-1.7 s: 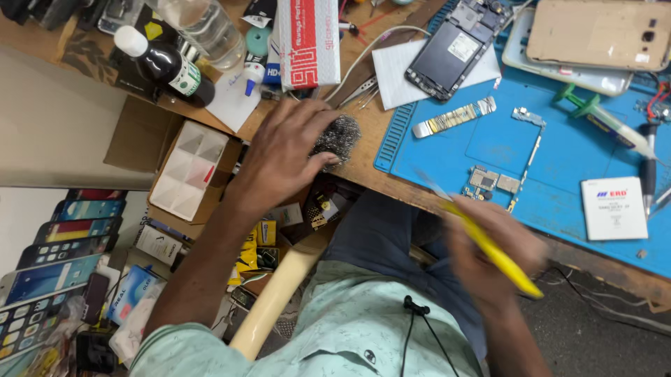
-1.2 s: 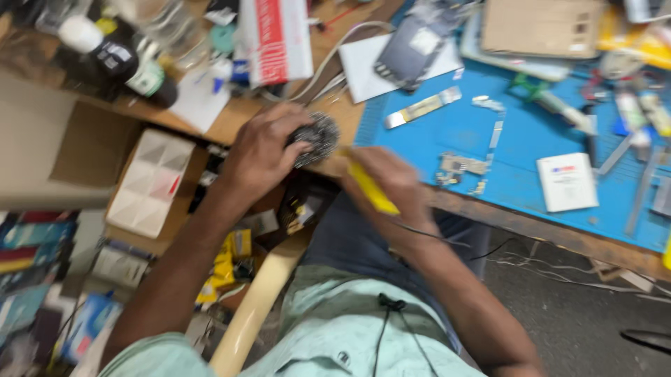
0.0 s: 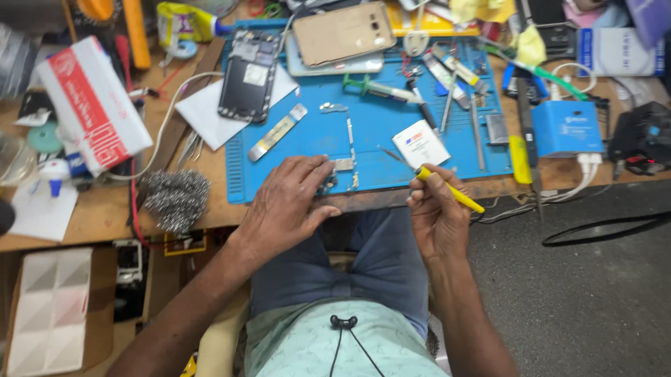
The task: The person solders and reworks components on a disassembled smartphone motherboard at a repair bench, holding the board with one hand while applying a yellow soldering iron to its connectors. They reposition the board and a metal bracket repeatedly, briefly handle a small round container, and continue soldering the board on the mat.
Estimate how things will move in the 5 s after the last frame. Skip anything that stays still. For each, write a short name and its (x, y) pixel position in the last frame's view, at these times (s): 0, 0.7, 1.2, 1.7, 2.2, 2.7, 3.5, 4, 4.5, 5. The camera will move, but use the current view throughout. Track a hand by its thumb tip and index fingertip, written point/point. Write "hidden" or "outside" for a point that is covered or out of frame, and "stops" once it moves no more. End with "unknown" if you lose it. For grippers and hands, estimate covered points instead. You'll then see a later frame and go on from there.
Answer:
yellow soldering iron: (438, 183) (426, 185) (244, 236) (456, 186) (388, 85) (472, 93) (443, 121) (440, 120) (439, 120) (457, 121)
blue phone motherboard with long thin arm: (340, 168) (340, 181) (338, 179) (338, 179) (337, 185) (338, 195) stops
flux syringe with green plunger: (386, 90) (386, 90) (386, 90) (386, 90) (374, 87) (425, 103) (389, 128) (384, 129) (385, 129) (402, 125)
left hand: (333, 210)/(330, 160) (326, 209)/(330, 172) (181, 222)/(152, 177) (263, 221)/(252, 183) (326, 215)/(329, 180) (320, 228)/(324, 189) (327, 237)/(331, 197) stops
right hand: (436, 176)/(427, 164) (427, 183)/(420, 170) (226, 233)/(215, 215) (437, 169)/(442, 146) (386, 92)/(380, 80) (404, 121)/(484, 76) (390, 134)/(430, 109) (386, 134)/(424, 110) (387, 135)/(424, 110) (406, 128)/(453, 104)

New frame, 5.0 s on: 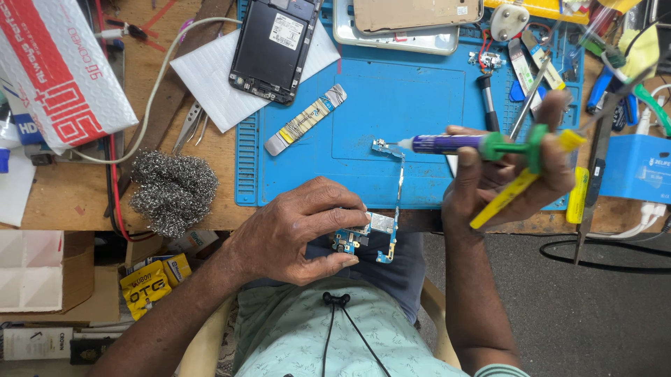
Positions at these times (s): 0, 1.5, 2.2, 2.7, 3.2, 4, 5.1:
yellow soldering iron: (545, 162) (445, 204) (445, 198) (445, 197) stops
flux syringe with green plunger: (469, 145) (514, 109) stops
left hand: (351, 265)/(366, 222) (336, 259)/(361, 219) stops
right hand: (470, 148)/(549, 139) (417, 185)/(427, 174) (420, 183)/(428, 169) stops

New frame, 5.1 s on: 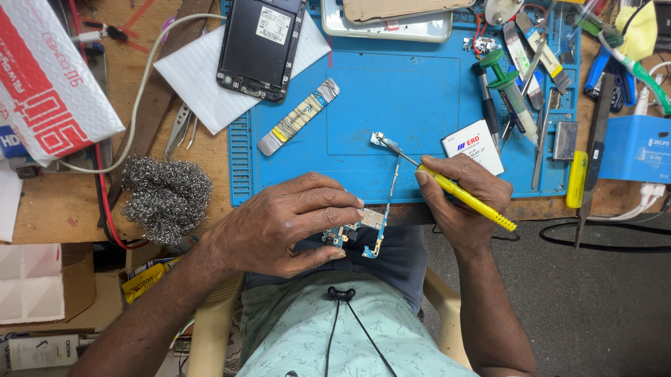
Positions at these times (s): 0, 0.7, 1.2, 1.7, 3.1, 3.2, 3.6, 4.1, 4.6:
yellow soldering iron: (448, 185) (483, 195) (490, 178) (513, 188) (459, 185) (467, 184) (470, 177) (461, 178) (462, 175)
blue phone motherboard with long thin arm: (367, 220) (387, 237) (391, 221) (390, 218) (405, 226) (405, 226) (398, 222) stops
left hand: (338, 257)/(360, 217) (384, 277)/(388, 236) (366, 268)/(375, 227) (358, 259)/(375, 228) (378, 268)/(388, 233) (379, 269)/(388, 233) (370, 261)/(381, 224) stops
right hand: (421, 172)/(428, 158) (455, 179)/(461, 168) (463, 162)/(466, 157) (493, 174)/(498, 162) (425, 166)/(429, 164) (431, 163)/(434, 161) (434, 160)/(436, 154) (427, 158)/(429, 155) (428, 157)/(431, 154)

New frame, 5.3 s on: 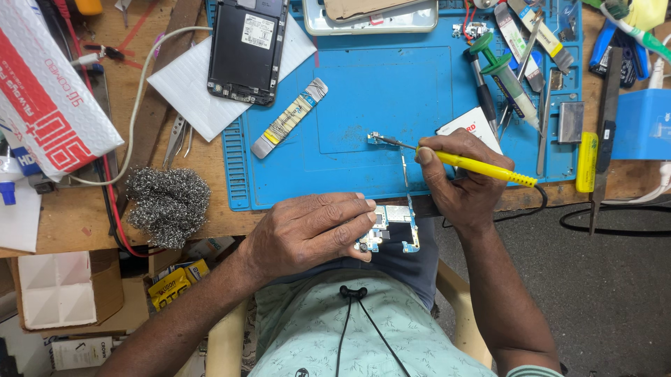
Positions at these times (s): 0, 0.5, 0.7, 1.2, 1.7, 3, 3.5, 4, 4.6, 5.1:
yellow soldering iron: (459, 161) (461, 160) (463, 157) (466, 155) (451, 143) (439, 246) (451, 244) (429, 227) (421, 218) (416, 221)
blue phone motherboard with long thin arm: (393, 216) (393, 215) (393, 215) (392, 215) (327, 190) (364, 148) stops
left hand: (366, 257)/(373, 218) (366, 256)/(371, 217) (365, 256)/(372, 217) (366, 257)/(373, 217) (294, 218)/(312, 194) (356, 225)/(350, 214) (369, 237)/(368, 229) (379, 224)/(385, 224) (378, 228)/(383, 223) (375, 230)/(379, 225)
right hand: (423, 151)/(425, 143) (425, 148)/(426, 142) (425, 148)/(427, 140) (428, 146)/(428, 145) (416, 138)/(420, 109) (412, 219)/(420, 232) (411, 224)/(433, 225) (398, 220)/(399, 209) (392, 217)/(397, 198) (388, 224)/(392, 207)

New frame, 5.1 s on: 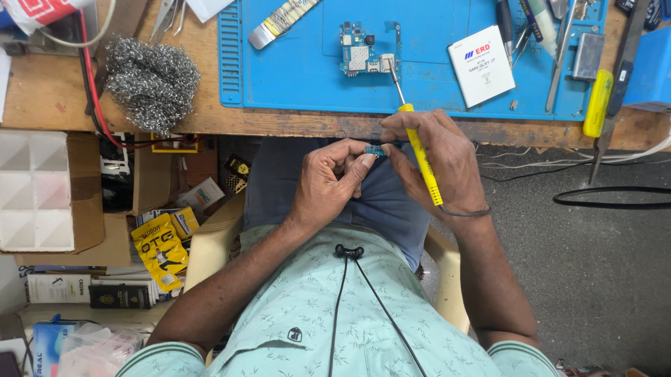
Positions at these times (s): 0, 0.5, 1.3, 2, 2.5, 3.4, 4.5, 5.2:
yellow soldering iron: (415, 142) (415, 141) (403, 146) (417, 144) (405, 146) (419, 177) (471, 190) (499, 203)
blue phone motherboard with long thin arm: (370, 59) (369, 60) (368, 59) (367, 60) (367, 60) (367, 56) (436, 41) (404, 44)
left hand: (371, 158)/(375, 157) (370, 158)/(376, 155) (370, 158)/(375, 153) (367, 158)/(373, 154) (368, 158)/(373, 156) (368, 156)/(369, 153) (374, 120)/(382, 104) (375, 145)/(375, 128)
right hand: (386, 149)/(393, 122) (386, 141)/(392, 115) (379, 147)/(380, 126) (394, 143)/(392, 122) (383, 145)/(382, 127) (390, 159)/(401, 159) (439, 173)/(460, 169) (474, 185)/(496, 180)

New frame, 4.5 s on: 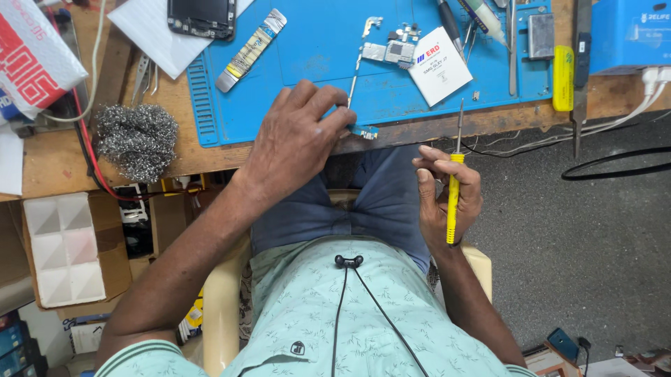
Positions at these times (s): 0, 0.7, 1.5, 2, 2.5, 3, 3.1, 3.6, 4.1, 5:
yellow soldering iron: (455, 183) (482, 193) (554, 215) outside outside outside hidden hidden hidden hidden
blue phone motherboard with long thin arm: (386, 52) (356, 61) (357, 65) (344, 66) (343, 65) (352, 64) stops
left hand: (346, 134)/(349, 118) (351, 157)/(347, 142) (347, 158)/(346, 139) (331, 161)/(323, 133) (327, 158)/(319, 131) (340, 159)/(335, 133) (346, 163)/(343, 139) (349, 158)/(347, 143) (349, 159)/(344, 145) (348, 163)/(345, 149)
right hand: (422, 172)/(440, 165) (455, 179)/(475, 170) (561, 236)/(575, 182) outside outside outside (670, 128)/(670, 118) (477, 174)/(481, 168) (397, 190)/(399, 180) (382, 203)/(383, 191)

